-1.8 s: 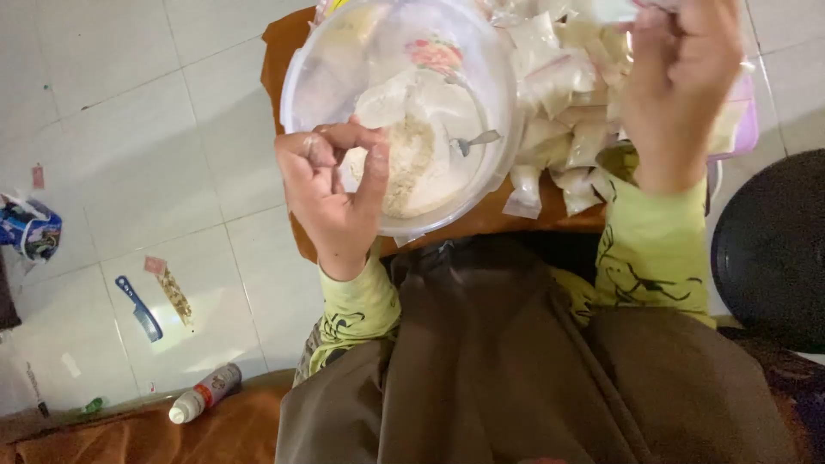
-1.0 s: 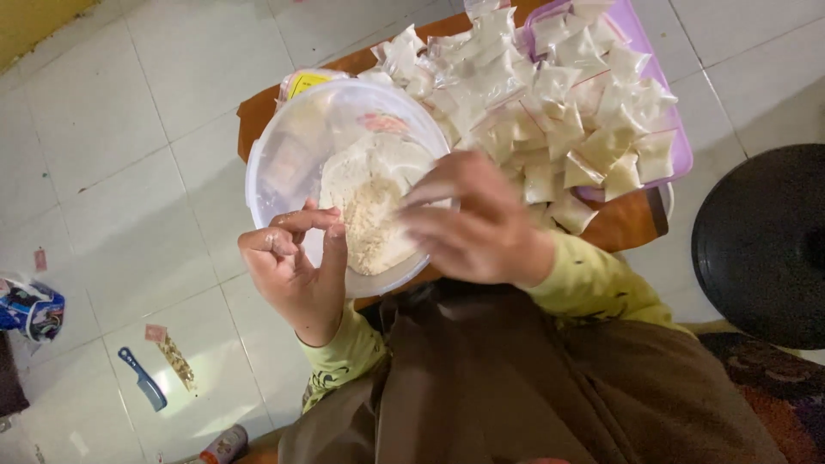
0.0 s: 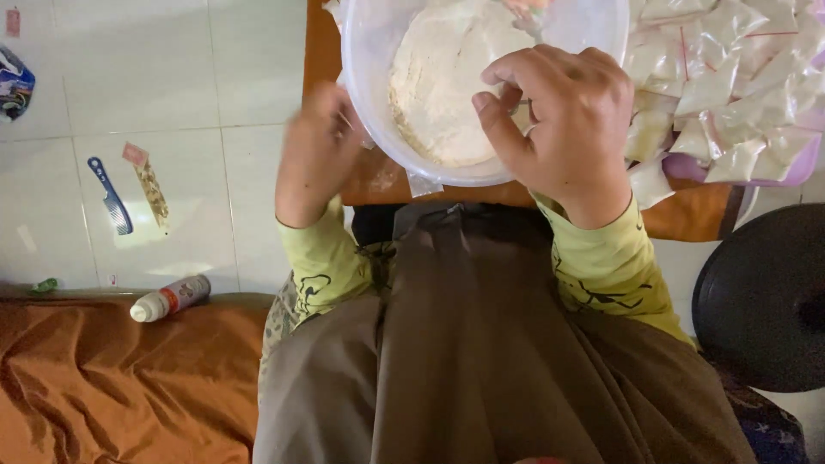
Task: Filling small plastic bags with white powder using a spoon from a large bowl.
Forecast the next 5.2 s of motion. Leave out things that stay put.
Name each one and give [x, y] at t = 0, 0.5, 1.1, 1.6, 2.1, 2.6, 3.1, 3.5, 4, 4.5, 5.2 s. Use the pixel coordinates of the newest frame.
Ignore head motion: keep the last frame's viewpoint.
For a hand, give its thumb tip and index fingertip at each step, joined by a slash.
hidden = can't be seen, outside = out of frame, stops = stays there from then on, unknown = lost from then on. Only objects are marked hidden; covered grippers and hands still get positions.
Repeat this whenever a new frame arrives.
small clear zip bag with red seal: hidden hidden [320, 118] [473, 90] [478, 81] [470, 94] [469, 92] [474, 85] [473, 88] stops
left hand: [361, 121]/[354, 112] [402, 164]/[396, 162] [260, 113]/[260, 101] [457, 85]/[453, 51] [450, 76]/[437, 47] [450, 82]/[445, 69] [443, 74]/[444, 69] [450, 78]/[454, 67] [453, 79]/[447, 68] [448, 74]/[450, 70] [455, 81]/[450, 69]
right hand: [484, 86]/[493, 79] [479, 93]/[486, 85] [484, 96]/[488, 86] [497, 76]/[499, 48] [519, 60]/[532, 27] [504, 79]/[534, 42] [507, 77]/[526, 47] [503, 77]/[518, 49] [506, 81]/[512, 56] [503, 88]/[502, 55] [492, 90]/[500, 72]

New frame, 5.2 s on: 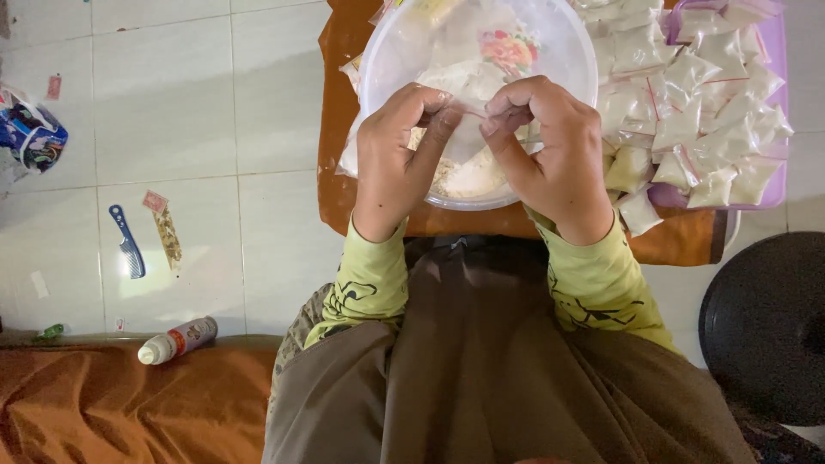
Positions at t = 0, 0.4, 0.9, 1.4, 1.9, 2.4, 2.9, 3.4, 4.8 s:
left hand: [457, 116]/[452, 107] [458, 116]/[454, 111] [458, 115]/[454, 113] [423, 100]/[420, 78] [493, 142]/[472, 83] [492, 146]/[473, 103] [493, 153]/[477, 101] [432, 111]/[439, 93] [484, 144]/[470, 99]
right hand: [487, 124]/[493, 110] [479, 128]/[488, 129] [474, 137]/[487, 126] [485, 130]/[497, 128] [480, 176]/[470, 140] [476, 190]/[478, 151] [460, 202]/[475, 142] [497, 179]/[498, 129] [463, 223]/[473, 151]

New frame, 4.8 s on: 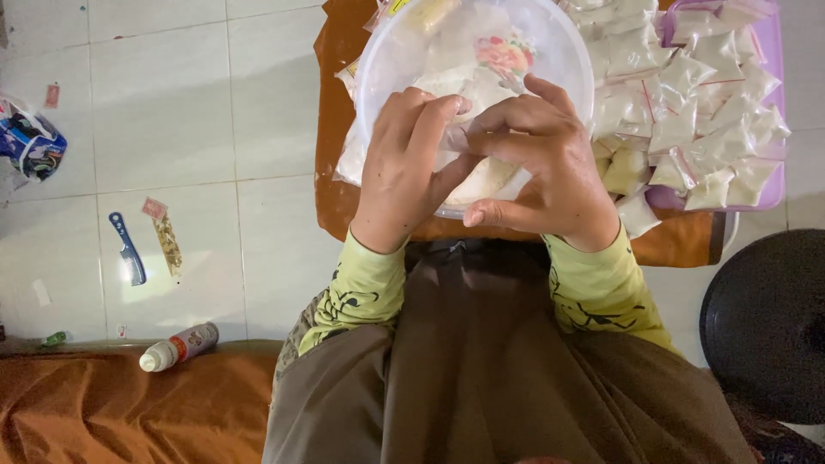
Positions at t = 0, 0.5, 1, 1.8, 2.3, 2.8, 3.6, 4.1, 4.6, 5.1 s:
long metal spoon: hidden hidden hidden hidden [500, 137] [498, 104] [612, 42] [578, 66] [498, 140] [491, 167]
small clear zip bag with red seal: [459, 137] [458, 135] [467, 140] [424, 128] [426, 128] [424, 130] [452, 119] [452, 118] [448, 123] [442, 133]
left hand: [477, 146]/[462, 102] [483, 143]/[453, 104] [481, 149]/[469, 112] [467, 138]/[433, 106] [475, 140]/[432, 105] [471, 137]/[426, 101] [481, 132]/[445, 106] [485, 141]/[444, 97] [486, 136]/[449, 101] [492, 146]/[452, 113]
right hand: [457, 225]/[466, 154] [469, 230]/[468, 152] [470, 233]/[478, 155] [500, 137]/[518, 87] [518, 112]/[528, 117] [502, 63]/[506, 76] [736, 13]/outside [709, 10]/outside [545, 130]/[539, 142] [531, 189]/[530, 198]

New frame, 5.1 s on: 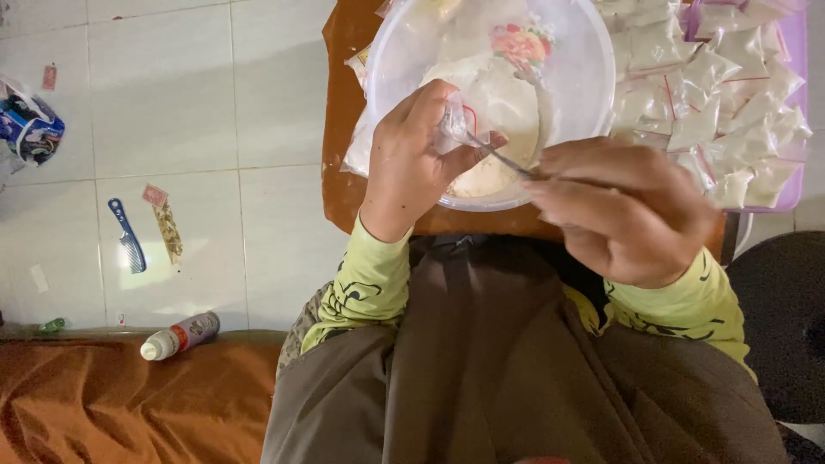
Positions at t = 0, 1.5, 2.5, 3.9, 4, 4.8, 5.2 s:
long metal spoon: [505, 160] [499, 108] [648, 49] [548, 149] [539, 153] [517, 71] [503, 110]
small clear zip bag with red seal: [454, 124] [451, 131] [462, 126] [455, 123] [455, 125] [428, 123] [430, 130]
left hand: [504, 138]/[464, 103] [504, 170]/[459, 98] [511, 148]/[456, 116] [508, 138]/[462, 102] [514, 144]/[460, 105] [476, 143]/[440, 110] [484, 156]/[437, 105]
right hand: [545, 184]/[544, 193] [515, 91]/[514, 84] [801, 12]/[771, 34] [639, 144]/[620, 164] [615, 159]/[611, 171] [538, 47]/[527, 53] [522, 82]/[519, 85]

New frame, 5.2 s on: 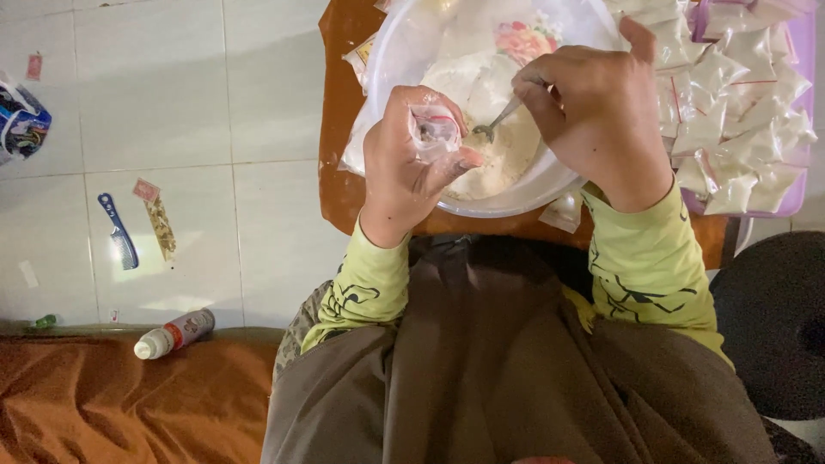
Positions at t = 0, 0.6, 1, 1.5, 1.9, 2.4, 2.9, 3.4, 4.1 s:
long metal spoon: [507, 111] [505, 116] [514, 106] [626, 57] [640, 48] [650, 45] [662, 40] [640, 71] [542, 156]
small clear zip bag with red seal: [436, 131] [440, 132] [439, 128] [440, 121] [445, 120] [446, 124] [448, 123] [458, 121] [456, 128]
left hand: [490, 158]/[442, 106] [497, 164]/[448, 111] [499, 160]/[445, 102] [499, 157]/[443, 98] [503, 151]/[447, 100] [504, 157]/[446, 105] [504, 154]/[447, 99] [510, 151]/[457, 103] [508, 139]/[463, 107]
right hand: [527, 83]/[523, 86] [526, 90]/[531, 94] [527, 80]/[527, 87] [702, 11]/[689, 8] [723, 13]/[712, 10] [749, 25]/[745, 21] [789, 24]/[780, 8] [822, 47]/[778, 42] [622, 159]/[610, 189]

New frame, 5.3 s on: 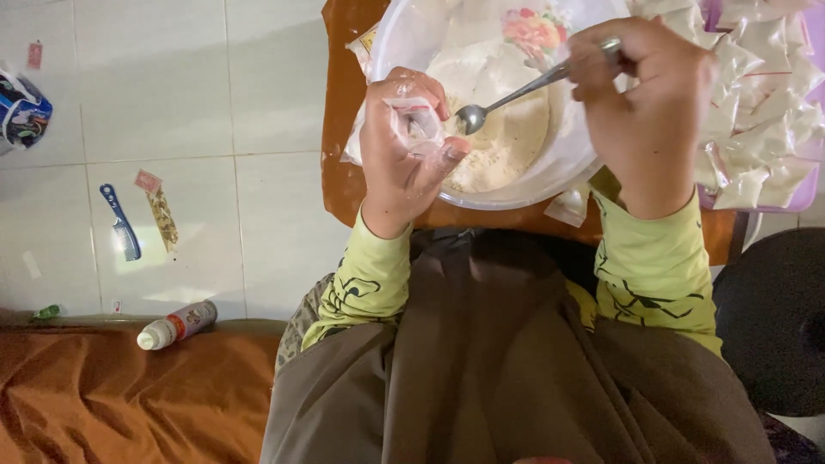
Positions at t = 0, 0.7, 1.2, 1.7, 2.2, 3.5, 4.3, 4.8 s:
long metal spoon: [531, 86] [649, 49] [571, 119] [641, 61] [518, 82] [675, 45] [704, 35] [692, 38]
small clear zip bag with red seal: [415, 124] [476, 110] [471, 116] [457, 108] [435, 115] [463, 103] [470, 106] [471, 106]
left hand: [469, 139]/[429, 95] [513, 138]/[469, 90] [520, 135]/[475, 105] [501, 121]/[460, 82] [481, 126]/[449, 86] [504, 129]/[470, 95] [509, 131]/[472, 98] [512, 132]/[472, 102]
right hand: [583, 35]/[574, 40] outside/[800, 24] [667, 98]/[665, 114] [781, 100]/[779, 84] [544, 55]/[539, 53] outside outside outside/[813, 4]

